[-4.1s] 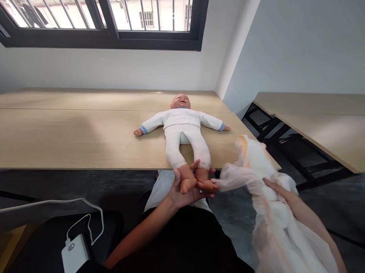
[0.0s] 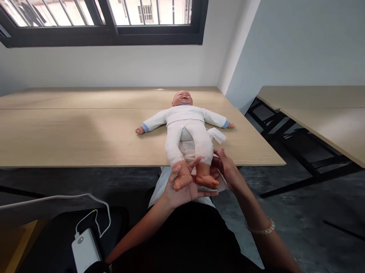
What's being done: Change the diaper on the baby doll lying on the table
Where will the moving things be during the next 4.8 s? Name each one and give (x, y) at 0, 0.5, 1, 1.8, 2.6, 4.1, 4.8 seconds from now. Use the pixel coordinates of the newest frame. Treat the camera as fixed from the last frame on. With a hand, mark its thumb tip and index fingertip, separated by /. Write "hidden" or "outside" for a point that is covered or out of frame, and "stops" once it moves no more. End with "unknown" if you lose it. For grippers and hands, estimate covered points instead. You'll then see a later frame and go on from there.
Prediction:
white patterned diaper: (192, 153) (196, 164) (196, 164) (183, 147) (187, 131) (192, 140) (192, 140)
left hand: (181, 164)/(202, 157) (173, 175)/(179, 176) (176, 172)/(185, 173) (173, 164)/(184, 176) (208, 152)/(214, 150) (205, 126)/(203, 130) (205, 126)/(201, 130)
right hand: (214, 148)/(203, 153) (216, 167)/(214, 153) (222, 162)/(228, 151) (184, 137)/(180, 138) (181, 116)/(186, 114) (211, 129)/(206, 132) (212, 122)/(209, 128)

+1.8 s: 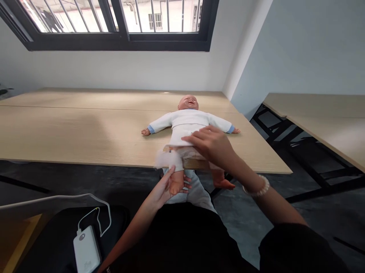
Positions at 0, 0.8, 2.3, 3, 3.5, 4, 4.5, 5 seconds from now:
white patterned diaper: (188, 149) (192, 134) (196, 143) stops
left hand: (177, 165)/(188, 178) (212, 155)/(218, 154) (210, 130)/(207, 133) (210, 130)/(206, 134) (209, 132)/(208, 133) unknown
right hand: (190, 139)/(185, 140) (187, 119)/(191, 117) (215, 132)/(210, 136) (217, 126)/(214, 132) (217, 129)/(213, 123) (213, 132)/(210, 126) (213, 132)/(211, 131) (214, 137)/(213, 134)

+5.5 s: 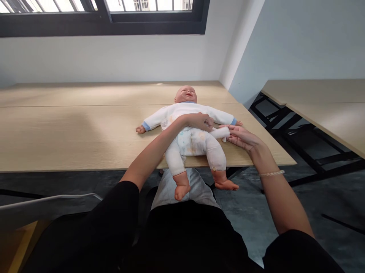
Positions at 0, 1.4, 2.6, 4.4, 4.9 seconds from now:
left hand: (209, 131)/(206, 133) (225, 114)/(214, 117) (204, 123)/(200, 125) unknown
right hand: (221, 132)/(218, 128) (216, 110)/(220, 113) (211, 105)/(217, 109) (195, 127)/(196, 131) (197, 127)/(198, 131)

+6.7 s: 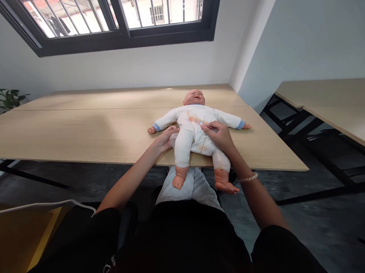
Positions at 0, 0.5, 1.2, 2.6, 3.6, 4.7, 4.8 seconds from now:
left hand: (181, 130)/(177, 130) (173, 132)/(167, 125) (169, 129)/(169, 121) (176, 117)/(172, 128) (185, 125)/(186, 122) (203, 133)/(199, 128) (205, 135)/(200, 129)
right hand: (201, 127)/(203, 131) (197, 128)/(198, 129) (168, 126)/(166, 124) (174, 100)/(175, 109) (186, 117)/(182, 108) (204, 113)/(205, 109) (207, 115)/(206, 114)

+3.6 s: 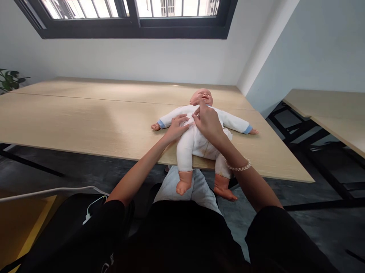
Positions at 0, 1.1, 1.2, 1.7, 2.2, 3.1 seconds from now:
left hand: (191, 124)/(192, 122) (211, 135)/(206, 129) (213, 137)/(207, 130) (212, 149)/(209, 123) (190, 147)/(191, 144) (192, 149)/(194, 151)
right hand: (194, 117)/(190, 107) (214, 114)/(215, 110) (217, 116)/(215, 115) (204, 134)/(203, 123) (223, 151)/(222, 148) (212, 156)/(211, 154)

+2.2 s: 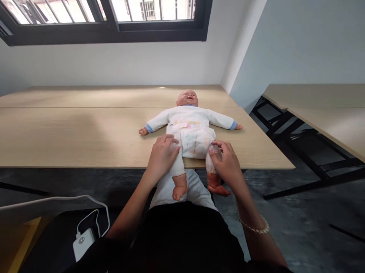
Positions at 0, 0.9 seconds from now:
left hand: (180, 148)/(180, 145) (182, 150)/(184, 151)
right hand: (211, 149)/(210, 146) (202, 155)/(201, 152)

